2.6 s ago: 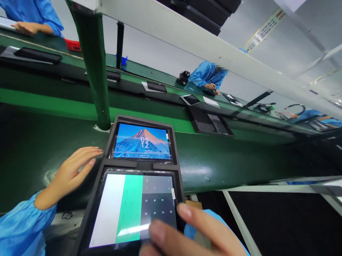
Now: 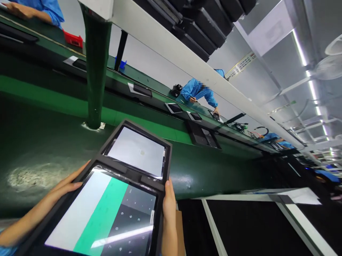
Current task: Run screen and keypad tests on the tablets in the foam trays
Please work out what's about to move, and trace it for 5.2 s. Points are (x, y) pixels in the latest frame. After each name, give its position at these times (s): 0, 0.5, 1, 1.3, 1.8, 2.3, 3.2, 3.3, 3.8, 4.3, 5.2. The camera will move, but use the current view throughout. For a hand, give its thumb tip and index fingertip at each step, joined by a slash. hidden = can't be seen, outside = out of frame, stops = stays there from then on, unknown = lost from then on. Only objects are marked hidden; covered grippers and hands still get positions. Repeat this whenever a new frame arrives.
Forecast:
black foam tray with two tablets: (128, 174) (132, 174) (126, 179) (126, 180) (127, 181) (125, 179) (129, 176) stops
left hand: (78, 177)/(88, 158) (85, 168)/(95, 151) unknown
right hand: (168, 180)/(166, 173) (173, 161)/(184, 158) (163, 168)/(171, 158) (163, 168)/(172, 157) (165, 165)/(175, 158) (164, 166)/(174, 156) (110, 234)/(111, 203) (110, 226)/(112, 196) (122, 204)/(117, 187) (124, 204)/(118, 189) (120, 251)/(113, 231)

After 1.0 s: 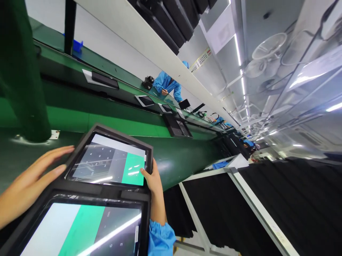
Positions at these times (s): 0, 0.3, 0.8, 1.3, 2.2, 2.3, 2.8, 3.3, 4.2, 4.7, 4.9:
right hand: (142, 170)/(149, 156) (142, 169)/(150, 155) (144, 166)/(153, 155) (143, 167)/(152, 153) outside/(78, 243) outside/(78, 234) (96, 231)/(87, 213) (98, 233)/(88, 217) outside outside (113, 247)/(109, 225)

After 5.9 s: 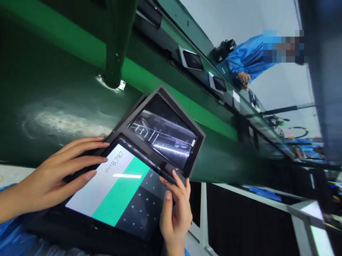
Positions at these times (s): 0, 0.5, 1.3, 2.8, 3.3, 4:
left hand: (91, 165)/(109, 161) (90, 165)/(107, 157) (91, 164)/(107, 159) (92, 167)/(109, 161) (138, 143)/(147, 132) (133, 135)/(140, 124)
right hand: (164, 193)/(160, 184) (164, 198)/(159, 188) (139, 193)/(133, 180) (146, 185)/(138, 173) (179, 188)/(175, 177) (91, 251)/(90, 225)

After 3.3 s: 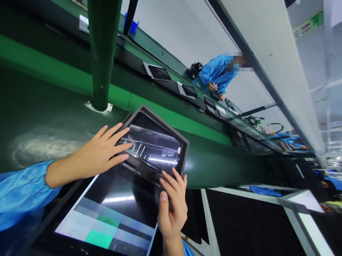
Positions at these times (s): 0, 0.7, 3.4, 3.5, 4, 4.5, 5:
left hand: (124, 155)/(132, 145) (118, 148)/(125, 138) (133, 121)/(135, 114) (135, 122)/(137, 117) (135, 125)/(135, 125) stops
right hand: (164, 192)/(159, 181) outside/(79, 246) (192, 126)/(190, 126) (188, 130)/(185, 130) (118, 180)/(116, 168) (97, 184)/(103, 172) (132, 186)/(139, 169)

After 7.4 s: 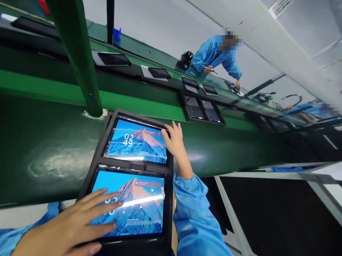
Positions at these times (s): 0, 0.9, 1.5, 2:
left hand: (94, 236)/(118, 226) (85, 219)/(82, 186) (101, 156)/(98, 139) (116, 130)/(114, 117)
right hand: (160, 132)/(160, 128) (119, 162)/(116, 149) (167, 151)/(174, 144) (166, 149)/(170, 136)

